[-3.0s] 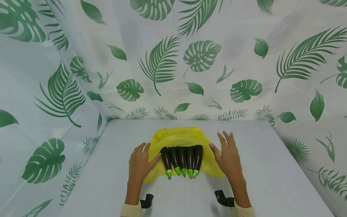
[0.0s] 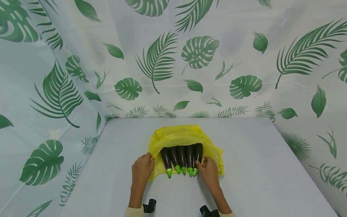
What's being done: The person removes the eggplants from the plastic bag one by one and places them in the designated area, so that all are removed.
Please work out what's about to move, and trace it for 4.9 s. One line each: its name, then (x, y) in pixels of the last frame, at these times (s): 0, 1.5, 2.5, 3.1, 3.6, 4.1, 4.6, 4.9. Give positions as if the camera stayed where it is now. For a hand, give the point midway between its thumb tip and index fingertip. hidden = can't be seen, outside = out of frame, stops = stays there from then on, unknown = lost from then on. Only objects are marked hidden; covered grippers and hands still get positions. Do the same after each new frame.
dark purple eggplant with green stem: (198, 157) (197, 158) (197, 158) (198, 159) (198, 161) (199, 164) (199, 168) (198, 168)
right hand: (206, 159) (203, 159) (205, 158) (205, 160) (204, 162) (206, 164) (206, 167) (205, 168)

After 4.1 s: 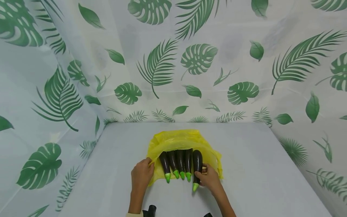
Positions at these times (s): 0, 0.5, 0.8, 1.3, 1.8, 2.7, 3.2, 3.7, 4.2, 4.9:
dark purple eggplant with green stem: (197, 168) (198, 172) (196, 172) (200, 168) (208, 160) (229, 153) (234, 155) (232, 158) (229, 160) (228, 156)
right hand: (204, 168) (205, 171) (203, 172) (206, 167) (215, 159) (236, 155) (240, 157) (239, 161) (236, 161) (235, 158)

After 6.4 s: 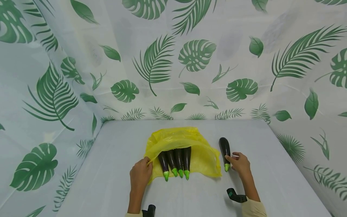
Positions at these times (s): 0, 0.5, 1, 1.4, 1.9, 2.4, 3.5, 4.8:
right hand: (235, 155) (238, 150) (238, 139) (219, 146) (198, 164) (197, 166) (196, 163) (192, 165)

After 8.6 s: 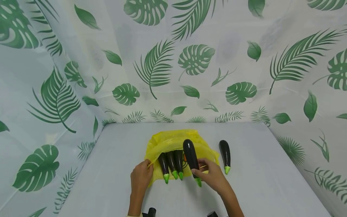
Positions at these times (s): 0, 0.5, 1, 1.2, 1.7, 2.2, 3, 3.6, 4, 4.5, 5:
dark purple eggplant with green stem: (192, 160) (204, 149) (224, 147) (231, 148) (234, 152) (235, 155) (232, 154) stops
right hand: (199, 165) (213, 154) (232, 151) (239, 153) (243, 158) (244, 160) (242, 158) (242, 159) (242, 159) (244, 158) (246, 156)

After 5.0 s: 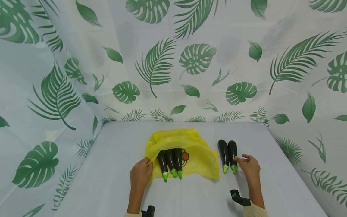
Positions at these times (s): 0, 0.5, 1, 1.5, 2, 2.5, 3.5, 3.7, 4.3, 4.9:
right hand: (245, 156) (246, 148) (242, 139) (220, 144) (197, 159) (192, 163) (188, 163) (187, 163) (183, 163) (184, 162)

